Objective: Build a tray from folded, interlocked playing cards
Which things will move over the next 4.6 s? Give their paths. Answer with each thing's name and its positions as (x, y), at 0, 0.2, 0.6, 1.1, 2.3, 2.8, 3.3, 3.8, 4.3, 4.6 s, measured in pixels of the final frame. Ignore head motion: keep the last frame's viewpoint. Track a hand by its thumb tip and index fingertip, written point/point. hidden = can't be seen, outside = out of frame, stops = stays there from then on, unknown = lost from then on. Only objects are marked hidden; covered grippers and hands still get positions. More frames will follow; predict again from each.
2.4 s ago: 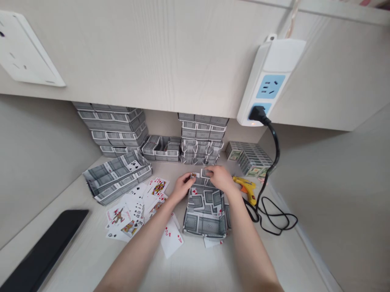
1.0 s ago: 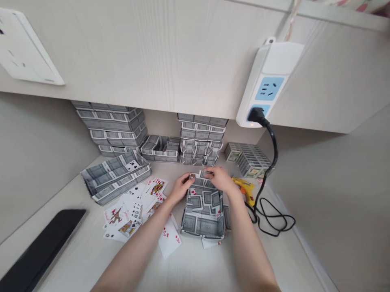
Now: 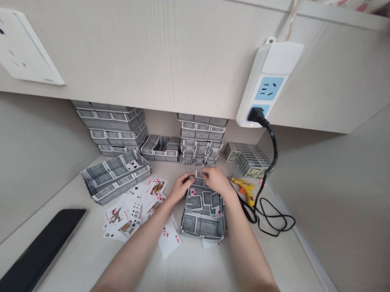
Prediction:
left hand: (194, 179)/(196, 176) (194, 180)/(196, 176) (194, 181)/(198, 178) (194, 184)/(199, 177) (195, 183)/(198, 179) (195, 183)/(198, 179) (195, 183)/(197, 181) (194, 183)/(197, 182) stops
right hand: (203, 175)/(198, 174) (202, 175)/(197, 176) (200, 175)/(195, 173) (201, 177)/(192, 176) (203, 175)/(198, 173) (203, 175)/(199, 174) (203, 178)/(201, 178) (200, 177)/(202, 180) stops

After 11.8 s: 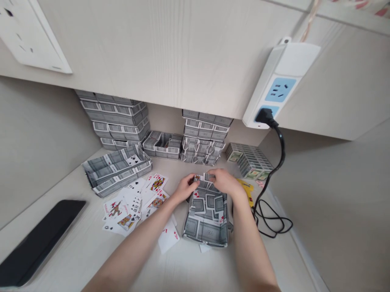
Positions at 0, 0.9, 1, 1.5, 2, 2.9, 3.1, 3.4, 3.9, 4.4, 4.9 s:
folded playing-card strip: (208, 178) (208, 177) (208, 177) (207, 177) (207, 178) (206, 178) (206, 178) (205, 177) (201, 176) stops
right hand: (212, 180)/(207, 180) (212, 179)/(208, 180) (211, 179)/(208, 180) (208, 180)/(206, 181) (209, 181)/(207, 182) (206, 179)/(205, 181) (206, 179)/(205, 181) (205, 179)/(205, 181) stops

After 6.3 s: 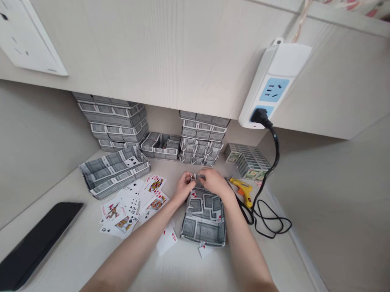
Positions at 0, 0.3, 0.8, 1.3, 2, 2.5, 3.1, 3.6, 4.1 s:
left hand: (196, 182)/(194, 177) (197, 186)/(200, 179) (196, 186)/(201, 177) (196, 187)/(200, 176) (195, 186)/(200, 177) (193, 187)/(200, 177) (197, 186)/(201, 175) (194, 179)/(200, 181) (188, 179)/(193, 181)
right hand: (200, 179)/(198, 180) (198, 178)/(196, 182) (204, 177)/(200, 177) (204, 175)/(199, 176) (202, 178)/(195, 177) (203, 178)/(195, 178) (204, 181)/(195, 180) (214, 182)/(210, 181) (190, 222)/(190, 197)

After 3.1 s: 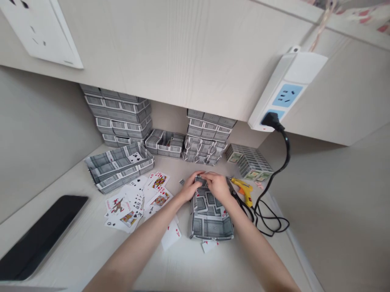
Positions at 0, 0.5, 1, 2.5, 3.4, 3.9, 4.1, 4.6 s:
playing-card tray: (211, 210) (211, 211) (204, 211) (198, 201) stops
folded playing-card strip: hidden hidden (195, 204) (212, 168) (206, 171) stops
left hand: (201, 184)/(205, 173) (198, 177)/(204, 179) (192, 177)/(196, 179) (189, 169)/(191, 171) (189, 169)/(192, 172) stops
right hand: (207, 179)/(198, 178) (218, 181)/(214, 179) (194, 219)/(193, 194) (219, 168)/(218, 166) (206, 171)/(203, 171) (206, 172)/(203, 171) (205, 172)/(202, 171) (209, 171)/(203, 171)

